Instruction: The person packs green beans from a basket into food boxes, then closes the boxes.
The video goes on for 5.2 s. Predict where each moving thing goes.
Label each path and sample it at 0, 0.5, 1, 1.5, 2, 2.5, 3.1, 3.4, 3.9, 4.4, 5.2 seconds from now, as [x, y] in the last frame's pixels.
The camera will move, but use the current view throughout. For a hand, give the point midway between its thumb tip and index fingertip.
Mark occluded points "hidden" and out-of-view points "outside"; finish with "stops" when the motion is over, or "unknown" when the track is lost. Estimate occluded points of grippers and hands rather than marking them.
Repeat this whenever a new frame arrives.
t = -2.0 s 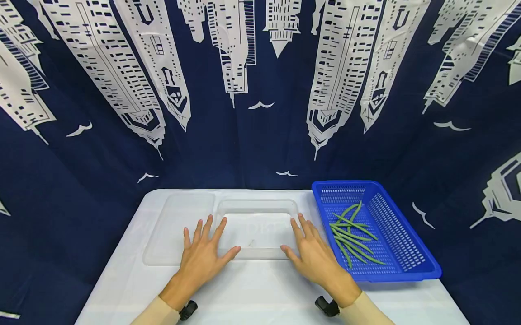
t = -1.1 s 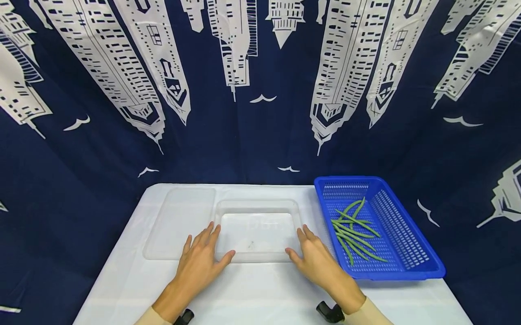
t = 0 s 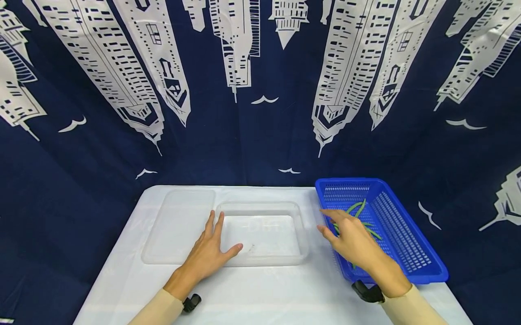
green bean: [360, 223] [360, 223] [360, 223] [360, 223] [352, 219] [355, 215] [346, 200] [330, 196] [301, 200] [275, 207] [255, 220]
right hand: [325, 219] [347, 212] [353, 222] [358, 224] [361, 223] [362, 218] [353, 202] [337, 198] [309, 201] [283, 207] [260, 219]

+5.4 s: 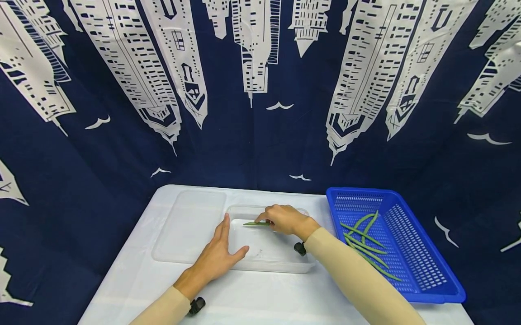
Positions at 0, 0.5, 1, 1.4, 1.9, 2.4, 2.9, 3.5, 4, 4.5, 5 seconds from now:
green bean: [363, 234] [363, 234] [363, 234] [363, 234] [363, 234] [363, 234] [356, 229] [361, 221] [355, 209] [327, 207] [293, 210]
right hand: [270, 223] [271, 218] [288, 213] [318, 207] [350, 211] [356, 229] [360, 228] [366, 221] [355, 208] [330, 207] [298, 210]

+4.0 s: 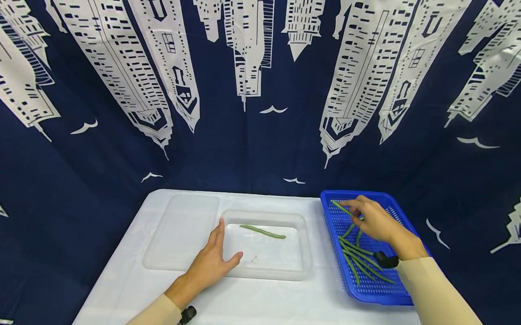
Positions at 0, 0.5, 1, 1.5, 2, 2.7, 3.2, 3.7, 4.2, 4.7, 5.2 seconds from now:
green bean: [350, 213] [322, 212] [288, 216] [270, 220] [263, 227] [261, 230] stops
right hand: [349, 211] [324, 211] [292, 214] [272, 221] [264, 227] [261, 232] [263, 231] [270, 225] [298, 215] [327, 211] [343, 219]

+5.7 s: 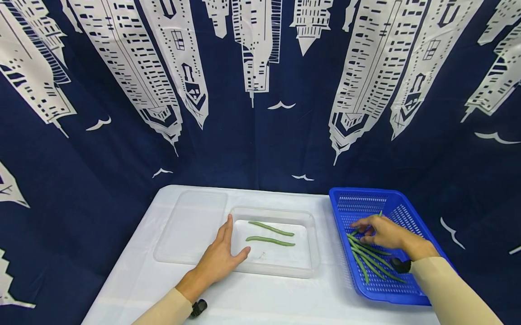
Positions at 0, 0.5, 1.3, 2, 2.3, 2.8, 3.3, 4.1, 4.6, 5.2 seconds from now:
green bean: [366, 246] [366, 246] [364, 244] [365, 237] [364, 233] [358, 227] [342, 221] [303, 221] [286, 224] [274, 229]
right hand: [361, 235] [362, 240] [364, 242] [370, 236] [370, 234] [362, 228] [343, 221] [305, 219] [288, 222] [275, 227]

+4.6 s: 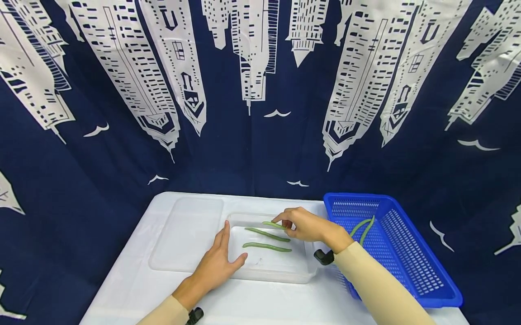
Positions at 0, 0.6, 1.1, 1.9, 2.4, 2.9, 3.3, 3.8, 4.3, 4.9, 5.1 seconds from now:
green bean: [282, 227] [271, 233] [270, 236] [268, 241] stops
right hand: [284, 226] [271, 232] [270, 234] [270, 235] [274, 232] [284, 229] [298, 225] [327, 222] [350, 230] [352, 249] [353, 249]

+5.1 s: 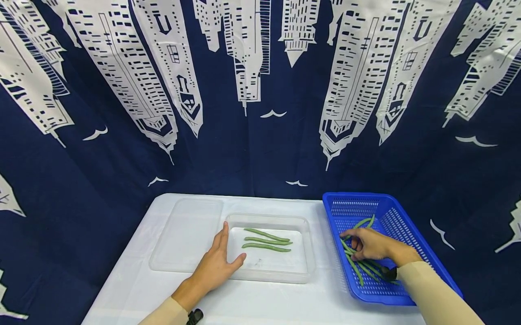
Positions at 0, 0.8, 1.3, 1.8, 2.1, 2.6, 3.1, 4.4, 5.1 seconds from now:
green bean: [372, 268] [371, 264] [369, 256] [364, 248] [357, 241] [345, 237] [326, 236] [279, 245] [268, 249]
right hand: [351, 249] [360, 248] [360, 241] [353, 230] [348, 223] [336, 217] [321, 219] [275, 237] [265, 246]

